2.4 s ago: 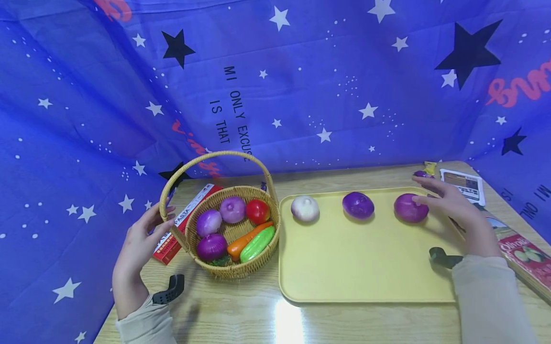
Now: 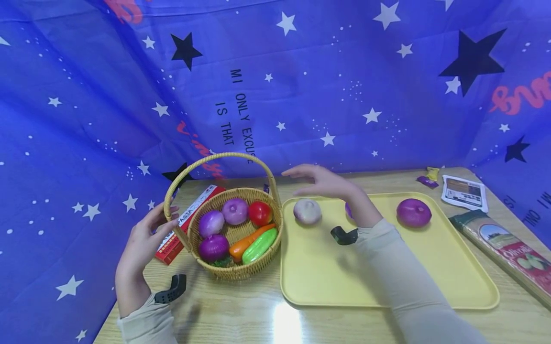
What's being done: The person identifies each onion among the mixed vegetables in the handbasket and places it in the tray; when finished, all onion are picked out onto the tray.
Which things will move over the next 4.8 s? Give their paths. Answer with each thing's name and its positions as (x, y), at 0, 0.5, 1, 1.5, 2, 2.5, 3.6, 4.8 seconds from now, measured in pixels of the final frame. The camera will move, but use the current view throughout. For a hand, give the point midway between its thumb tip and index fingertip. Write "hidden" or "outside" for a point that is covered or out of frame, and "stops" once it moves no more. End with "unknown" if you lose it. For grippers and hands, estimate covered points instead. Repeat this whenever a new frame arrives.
right hand: (297, 184) (282, 186) (280, 185) (264, 190) (242, 200) (236, 202) (220, 212) (225, 236)

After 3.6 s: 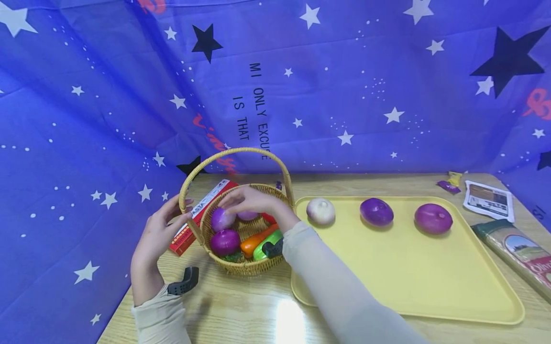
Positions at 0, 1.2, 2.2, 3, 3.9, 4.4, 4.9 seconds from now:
magenta-purple onion: (225, 243) (225, 243) (226, 241) (230, 225) (263, 212) (291, 210) (316, 215)
right hand: (234, 208) (237, 232) (232, 238) (239, 223) (269, 211) (298, 209) (323, 215)

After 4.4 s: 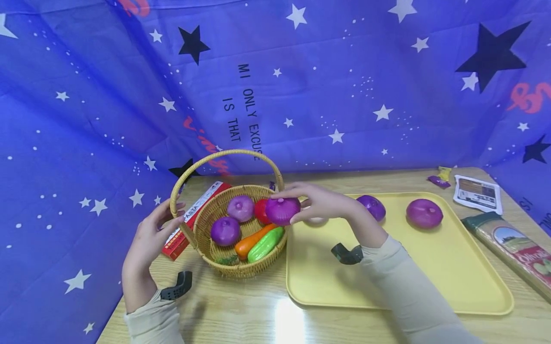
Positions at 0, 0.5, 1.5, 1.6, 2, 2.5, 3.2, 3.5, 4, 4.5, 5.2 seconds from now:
magenta-purple onion: (282, 210) (309, 214) (321, 236) (321, 238) (322, 241) (324, 244) (326, 246) stops
right hand: (289, 208) (315, 214) (327, 235) (327, 237) (328, 240) (331, 244) (333, 242) (334, 241) (341, 233) (347, 225) (351, 216)

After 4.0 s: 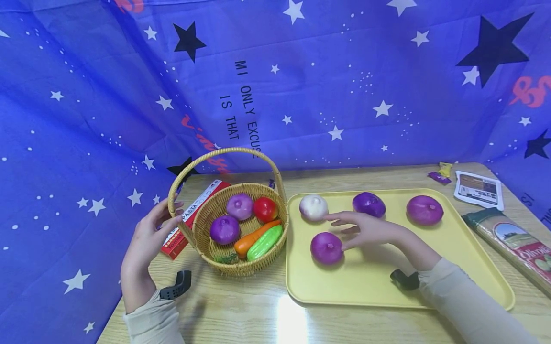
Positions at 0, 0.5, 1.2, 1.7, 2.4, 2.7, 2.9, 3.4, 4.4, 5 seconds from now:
right hand: (340, 230) (346, 223) (350, 214) (346, 209) (328, 206) (310, 207) (300, 206) (276, 204) (228, 205) (230, 211)

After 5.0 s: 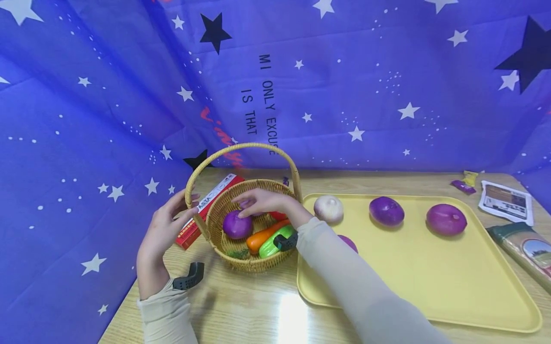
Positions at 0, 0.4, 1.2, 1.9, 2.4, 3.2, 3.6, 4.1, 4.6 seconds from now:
violet onion with a pale patch: (238, 226) (238, 224) (231, 232) (230, 234) (231, 232) (235, 213) (244, 206) (251, 204) (259, 204)
right hand: (245, 207) (242, 217) (241, 226) (237, 232) (236, 228) (241, 212) (248, 205) (256, 202) (264, 203)

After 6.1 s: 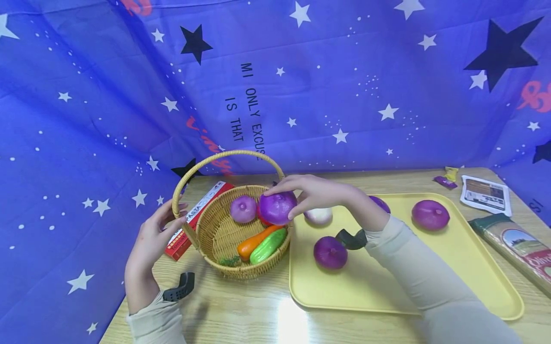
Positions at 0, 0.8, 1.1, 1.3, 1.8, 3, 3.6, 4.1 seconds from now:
violet onion with a pale patch: (277, 207) (296, 206) (303, 206) (311, 203) (323, 204) (356, 214) (370, 220) (379, 230)
right hand: (285, 205) (302, 205) (310, 204) (317, 203) (330, 204) (362, 211) (376, 218) (385, 228)

